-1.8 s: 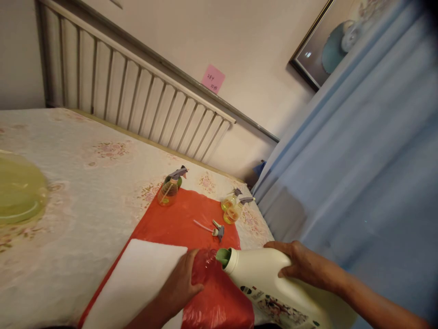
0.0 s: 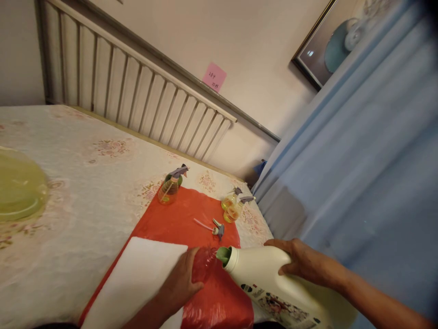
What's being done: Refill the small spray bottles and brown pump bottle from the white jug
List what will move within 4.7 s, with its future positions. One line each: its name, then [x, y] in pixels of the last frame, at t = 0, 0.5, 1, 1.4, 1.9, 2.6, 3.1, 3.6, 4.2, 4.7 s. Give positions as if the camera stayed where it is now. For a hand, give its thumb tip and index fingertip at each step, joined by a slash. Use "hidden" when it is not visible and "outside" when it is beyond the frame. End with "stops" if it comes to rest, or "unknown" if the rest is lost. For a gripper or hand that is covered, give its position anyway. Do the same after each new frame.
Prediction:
white jug with green spout: [284, 287] [284, 286] [284, 286] [284, 286] [284, 286] [284, 286] [284, 285] [284, 285] [280, 297] [269, 289]
right hand: [284, 273]/[267, 257] [284, 274]/[267, 257] [284, 273]/[267, 256] [284, 273]/[267, 256] [283, 272]/[266, 255] [284, 272]/[267, 256] [284, 272]/[267, 255] [284, 272]/[267, 257] [280, 285]/[263, 264] [280, 287]/[265, 263]

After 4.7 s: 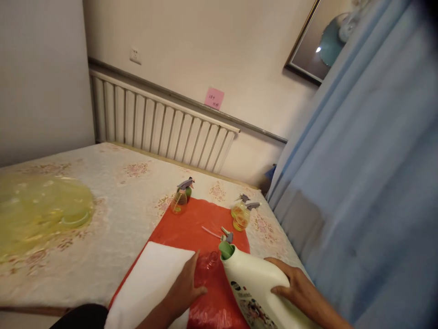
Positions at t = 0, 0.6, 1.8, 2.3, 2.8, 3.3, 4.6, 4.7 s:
white jug with green spout: [264, 291] [274, 300] outside outside outside outside [274, 316] [265, 283]
left hand: [200, 289]/[199, 252] [177, 274]/[178, 261] [178, 274]/[179, 263] stops
right hand: [274, 289]/[261, 266] [294, 289]/[279, 278] [298, 303]/[292, 297] [298, 301]/[297, 301] [298, 302]/[296, 300] [297, 302]/[295, 300] [295, 291]/[290, 282] [288, 263]/[283, 255]

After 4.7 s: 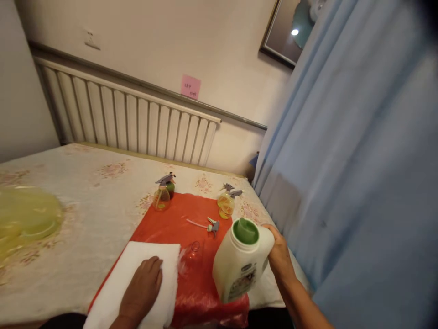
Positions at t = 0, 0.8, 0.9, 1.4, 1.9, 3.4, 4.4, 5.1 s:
white jug with green spout: [240, 261] [173, 201] [167, 203] [155, 215] stops
grey spray head with green trigger: [213, 226] [213, 226] [213, 226] [213, 226] [213, 226] [222, 246] [217, 276] [216, 272]
left hand: [158, 269]/[160, 259] [153, 274]/[159, 263] [153, 274]/[159, 263] [153, 274]/[159, 263] [155, 272]/[160, 263] [157, 269]/[161, 261] [210, 286]/[219, 279] [212, 278]/[216, 270]
right hand: [259, 240]/[255, 234] [191, 196]/[189, 193] [184, 199]/[183, 195] [171, 211]/[173, 207] [202, 213]/[200, 207] [228, 234]/[225, 232] [219, 269]/[222, 267] [217, 283]/[209, 273]

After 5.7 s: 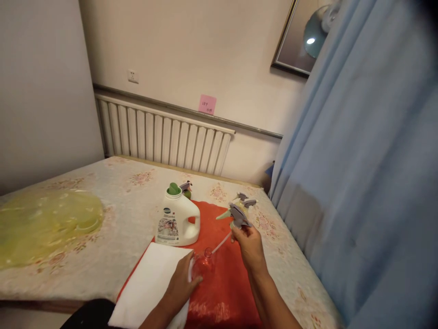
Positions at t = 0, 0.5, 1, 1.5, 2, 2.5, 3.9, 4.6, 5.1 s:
grey spray head with green trigger: [237, 217] [212, 238] [210, 245] stops
left hand: [197, 275]/[193, 252] [203, 281]/[198, 254] [205, 281]/[198, 254] [205, 281]/[198, 255] [204, 281]/[198, 255] [204, 281]/[198, 255] [204, 281]/[197, 255] [177, 268]/[179, 256] [176, 269]/[177, 255]
right hand: [232, 226]/[232, 223] [210, 246]/[209, 238] [208, 254]/[207, 245] [209, 255]/[206, 245] [207, 258]/[207, 249] [205, 255]/[207, 251] [206, 260]/[208, 247] [201, 267]/[211, 249] [208, 254]/[207, 254]

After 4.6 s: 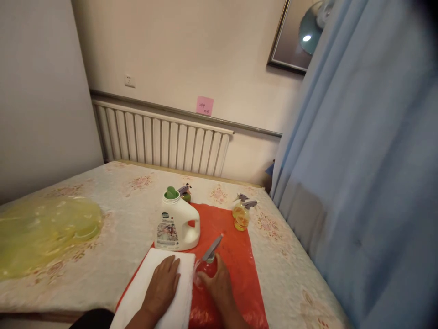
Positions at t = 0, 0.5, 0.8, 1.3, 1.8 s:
clear pink spray bottle: [205, 272] [204, 274] [207, 272] [224, 258] [241, 236]
grey spray head with green trigger: [212, 249] [213, 249] [219, 246] [238, 233] [252, 218]
right hand: [202, 272]/[212, 253] [208, 259]/[207, 259] [213, 255]/[212, 255] [231, 240]/[230, 240] [246, 222]/[246, 226]

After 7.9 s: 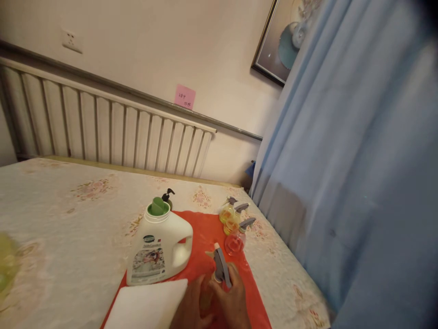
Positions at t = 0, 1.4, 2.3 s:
grey spray head with peach trigger: [220, 266] [225, 258] [259, 235]
right hand: [215, 280]/[215, 275] [220, 261]/[222, 248] [254, 240]/[255, 237]

